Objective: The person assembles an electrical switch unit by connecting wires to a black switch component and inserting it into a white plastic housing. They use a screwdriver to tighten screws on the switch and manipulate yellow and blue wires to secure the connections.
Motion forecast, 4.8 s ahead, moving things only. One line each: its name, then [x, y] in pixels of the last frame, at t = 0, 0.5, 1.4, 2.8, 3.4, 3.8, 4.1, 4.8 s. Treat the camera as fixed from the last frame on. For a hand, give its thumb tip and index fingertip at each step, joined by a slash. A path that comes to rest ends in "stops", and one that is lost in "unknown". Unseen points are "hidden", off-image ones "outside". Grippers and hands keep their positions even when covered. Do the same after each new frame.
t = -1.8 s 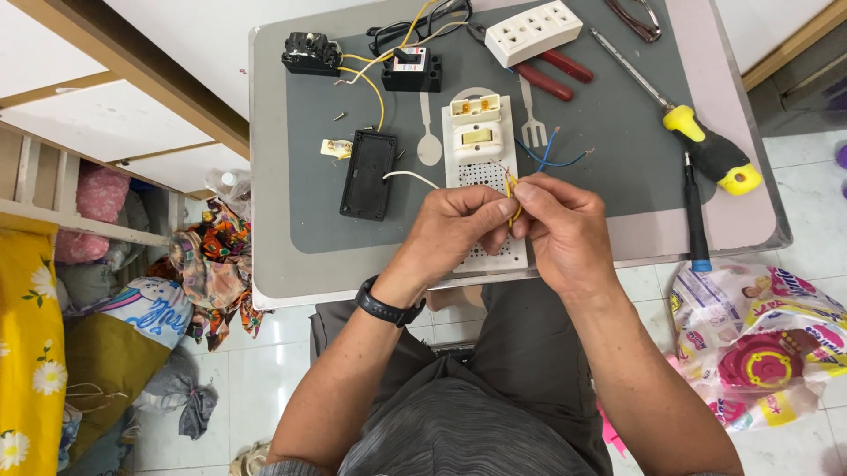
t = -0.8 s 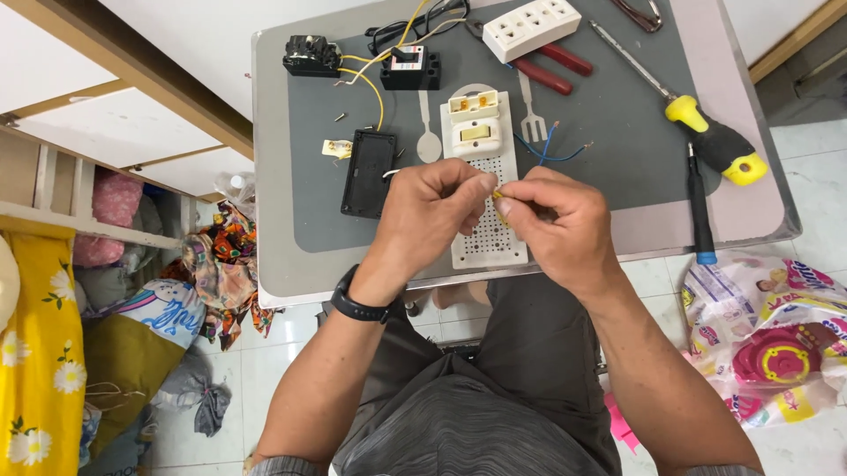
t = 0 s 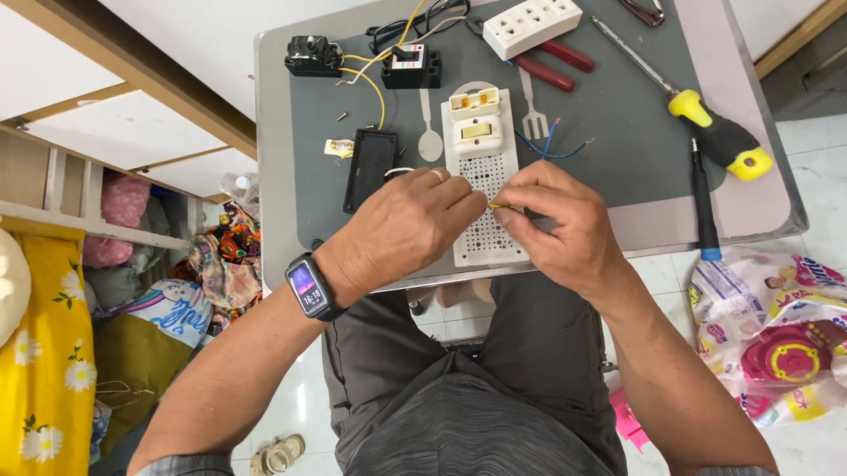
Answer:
black switch component with brass contacts: [371, 167] [371, 167] [371, 167] [371, 167] [371, 167] [379, 164] [365, 159] [470, 162]
yellow wire: [496, 206] [479, 216] [489, 207] [489, 209] [485, 216] [524, 200] [529, 201] [493, 185]
left hand: [469, 202]/[467, 209] [462, 207]/[466, 234] [461, 211]/[461, 183] [463, 203]/[471, 217] [465, 209]/[459, 236] [392, 197]/[359, 147] [377, 184]/[336, 141] [450, 186]/[443, 163]
right hand: [499, 204]/[490, 201] [486, 211]/[481, 217] [497, 203]/[490, 207] [494, 204]/[486, 210] [490, 213]/[482, 213] [532, 178]/[524, 174] [537, 179]/[532, 170] [500, 189]/[496, 184]

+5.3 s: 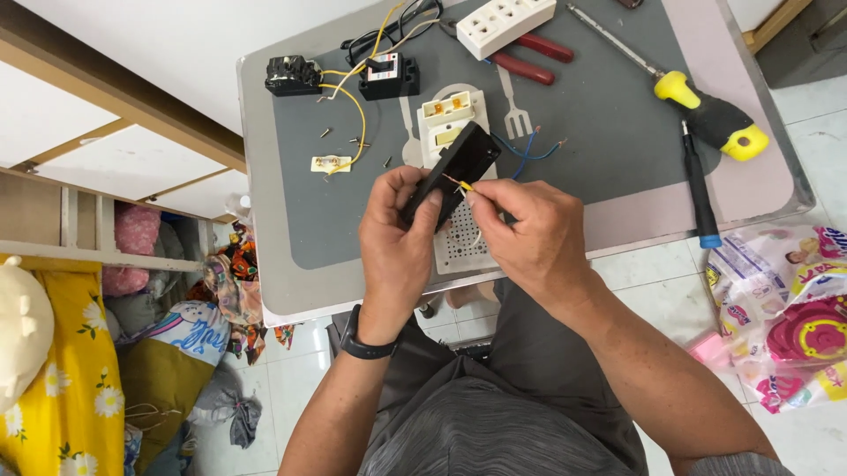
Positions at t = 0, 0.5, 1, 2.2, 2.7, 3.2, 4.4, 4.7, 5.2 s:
black switch component with brass contacts: [453, 175] [474, 178] [500, 186] [501, 190] [500, 188] [503, 180] [516, 184] stops
yellow wire: [466, 186] [480, 203] [496, 220] [496, 207] [499, 205] [494, 203] [497, 209] [504, 210] [508, 214]
left hand: [435, 196]/[422, 174] [453, 203]/[456, 184] [475, 209]/[479, 193] [476, 210]/[487, 205] [478, 223]/[486, 218] [480, 228]/[481, 221] [480, 193]/[494, 176] [485, 222]/[497, 205] [503, 226]/[489, 226]
right hand: [477, 190]/[472, 194] [484, 190]/[475, 203] [493, 202]/[490, 190] [508, 211]/[509, 204] [507, 200]/[509, 196] [507, 200]/[511, 195] [511, 205]/[512, 206] stops

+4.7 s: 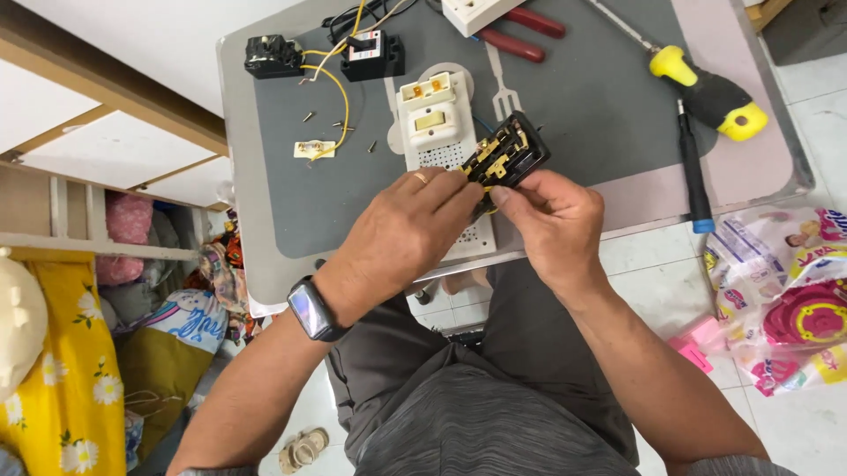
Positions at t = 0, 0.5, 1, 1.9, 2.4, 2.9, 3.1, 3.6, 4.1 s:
black switch component with brass contacts: [500, 161] [498, 163] [496, 172] [498, 159] [492, 168] [489, 168] [489, 164] [484, 167] [475, 160]
left hand: [467, 209]/[479, 191] [485, 212]/[471, 213] [462, 207]/[480, 187] [476, 186]/[460, 210] [467, 187]/[476, 185] [448, 184]/[456, 167] [470, 185]/[476, 185] [460, 191]/[456, 200] [457, 177]/[454, 124]
right hand: [499, 191]/[498, 190] [502, 194]/[501, 192] [499, 189]/[497, 187] [503, 187]/[500, 184] [500, 188]/[500, 189] [497, 183]/[497, 183] [504, 186]/[504, 185] [500, 188]/[500, 185] [491, 175]/[486, 168]

